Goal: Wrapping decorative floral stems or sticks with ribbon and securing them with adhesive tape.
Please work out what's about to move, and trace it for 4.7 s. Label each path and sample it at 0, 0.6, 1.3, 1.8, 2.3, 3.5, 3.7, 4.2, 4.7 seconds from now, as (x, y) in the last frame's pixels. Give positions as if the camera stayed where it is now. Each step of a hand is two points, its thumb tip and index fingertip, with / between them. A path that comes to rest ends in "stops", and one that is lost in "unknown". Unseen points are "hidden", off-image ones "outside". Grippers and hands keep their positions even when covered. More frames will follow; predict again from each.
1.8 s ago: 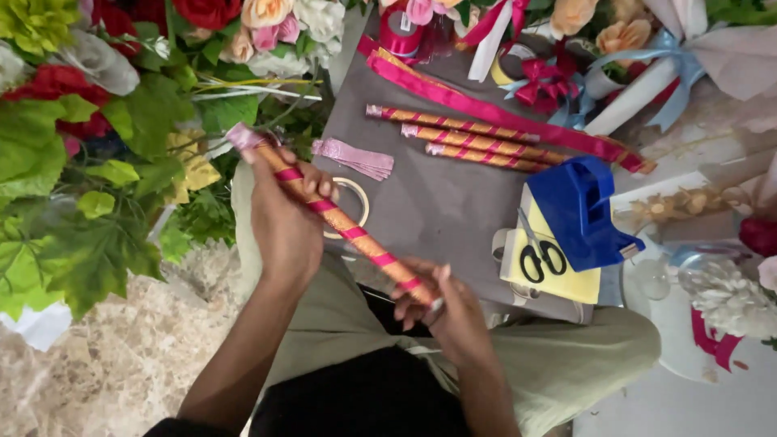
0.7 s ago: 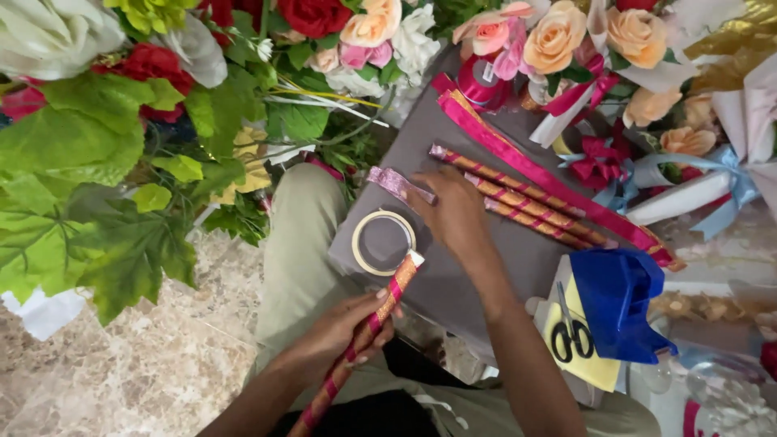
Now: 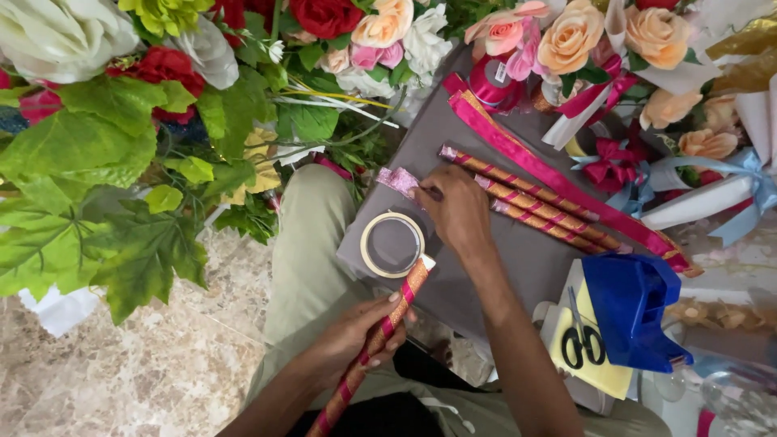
orange stick wrapped with pink ribbon: (370, 350) (372, 346) (437, 362) (478, 388) (501, 404) (478, 407) (484, 411) (484, 397) (476, 381)
pink glitter ribbon strip: hidden (441, 177) (523, 331) (560, 349) (603, 367) (582, 364) (589, 368) (580, 373) (582, 391)
left hand: (393, 298)/(413, 320) (391, 291)/(408, 318) (497, 307)/(500, 337) (552, 341)/(528, 373) (583, 330)/(560, 373) (576, 347)/(568, 373) (584, 349)/(570, 380) (583, 389)/(543, 398) (570, 386)/(531, 396)
right hand: (419, 196)/(426, 189) (450, 190)/(454, 182) (532, 341)/(540, 327) (564, 367)/(573, 353) (614, 376)/(616, 368) (591, 365)/(601, 360) (595, 368)/(603, 339) (583, 366)/(579, 355) (582, 391)/(579, 380)

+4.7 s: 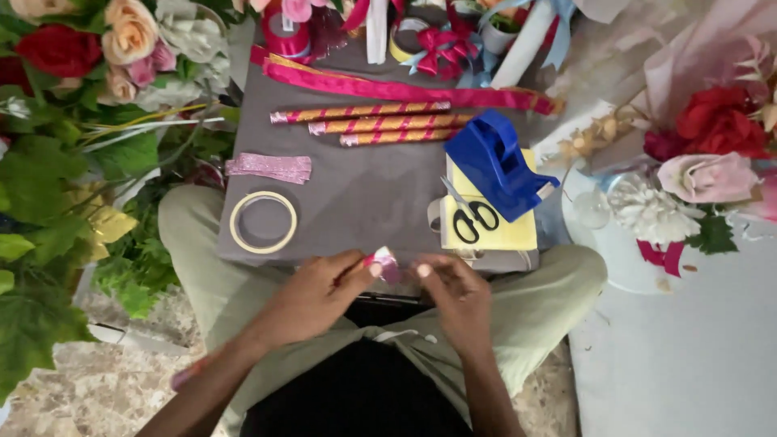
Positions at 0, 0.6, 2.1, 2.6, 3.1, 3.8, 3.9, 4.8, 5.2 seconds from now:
orange stick wrapped with pink ribbon: (285, 318) (271, 318) (238, 315) (245, 319) (292, 304) (304, 315) (306, 314) (331, 300) (327, 305)
pink glitter ribbon strip: (388, 268) (382, 276) (376, 281) (377, 280) (378, 259) (374, 238) (375, 236) (392, 227) (384, 222)
left hand: (372, 272)/(352, 299) (368, 277)/(336, 305) (360, 288)/(334, 304) (358, 286)/(336, 293) (349, 247)/(347, 274) (351, 215)/(350, 265) (351, 212)/(351, 263) (381, 221)/(376, 265) (364, 207)/(360, 263)
right hand: (421, 266)/(420, 259) (477, 255)/(472, 257) (389, 280)/(393, 271) (385, 271)/(381, 270) (371, 251)/(377, 263) (372, 236)/(376, 246) (373, 235)/(376, 243) (384, 232)/(382, 223) (393, 232)/(396, 243)

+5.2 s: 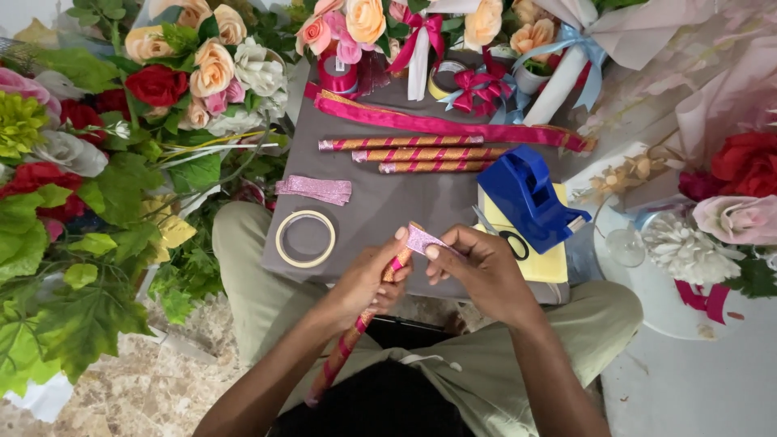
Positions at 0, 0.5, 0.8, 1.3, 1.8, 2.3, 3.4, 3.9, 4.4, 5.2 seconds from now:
left hand: (405, 226)/(397, 279) (398, 230)/(389, 281) (400, 229)/(387, 283) (416, 235)/(418, 285) (406, 224)/(398, 280) (402, 225)/(391, 280) (407, 225)/(399, 277) (402, 226)/(391, 281) (402, 234)/(388, 285) (411, 236)/(404, 286)
right hand: (431, 251)/(433, 262) (427, 251)/(431, 262) (428, 253)/(426, 246) (427, 250)/(424, 244) (430, 246)/(434, 258) (425, 246)/(431, 257) (427, 247)/(428, 254) (424, 243)/(428, 255) (424, 249)/(415, 240) (424, 251)/(426, 252)

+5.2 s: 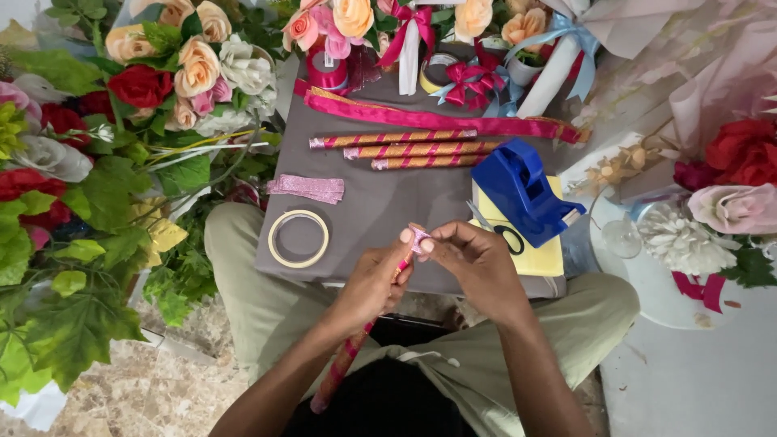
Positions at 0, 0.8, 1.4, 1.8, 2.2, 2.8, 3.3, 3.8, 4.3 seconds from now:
orange stick wrapped with pink ribbon: (368, 319) (362, 326) (365, 359) (371, 367) (375, 368) (380, 348) (384, 345) (384, 345) (381, 352)
pink glitter ribbon strip: (419, 239) (415, 243) (428, 291) (435, 300) (437, 300) (436, 266) (440, 264) (442, 268) (444, 271)
left hand: (408, 233)/(401, 283) (400, 224)/(387, 280) (420, 296)/(411, 328) (426, 305)/(416, 340) (430, 305)/(420, 340) (428, 281)/(424, 312) (440, 273)/(438, 308) (443, 270)/(435, 308) (437, 280)/(430, 313)
right hand: (421, 247)/(423, 248) (421, 248)/(422, 232) (433, 292)/(429, 285) (480, 292)/(474, 290) (501, 278)/(497, 278) (475, 291)/(475, 285) (451, 274)/(449, 278) (451, 274)/(450, 281) (447, 278)/(441, 273)

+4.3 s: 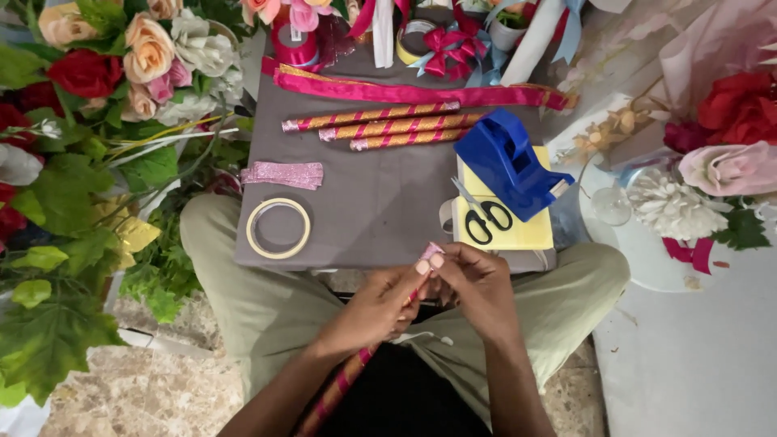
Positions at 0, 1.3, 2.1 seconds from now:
orange stick wrapped with pink ribbon: (370, 342) (322, 220) (358, 115)
left hand: (424, 264)/(419, 299) (239, 187)/(317, 166) (170, 319)/(199, 319)
right hand: (435, 261)/(429, 255) (341, 248)/(341, 235) (360, 118)/(363, 104)

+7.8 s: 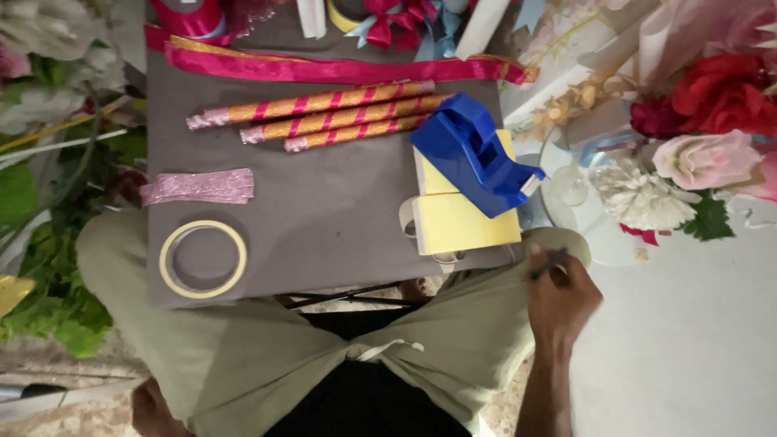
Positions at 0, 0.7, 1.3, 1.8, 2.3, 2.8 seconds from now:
black-handled scissors: (552, 262) (474, 301) (448, 313) (405, 322) (408, 320) (417, 311)
cream tape roll: (203, 259) (203, 239) (263, 302) (338, 362) (338, 363) (356, 354)
left hand: (148, 382)/(151, 391) (237, 264)/(130, 237) (253, 383)/(210, 275) outside/(338, 326) outside/(343, 327) (369, 415)/(369, 317)
right hand: (538, 249)/(539, 255) (447, 305)/(455, 296) (417, 327)/(413, 307) (365, 355)/(363, 321) (368, 353)/(370, 339) (380, 333)/(381, 326)

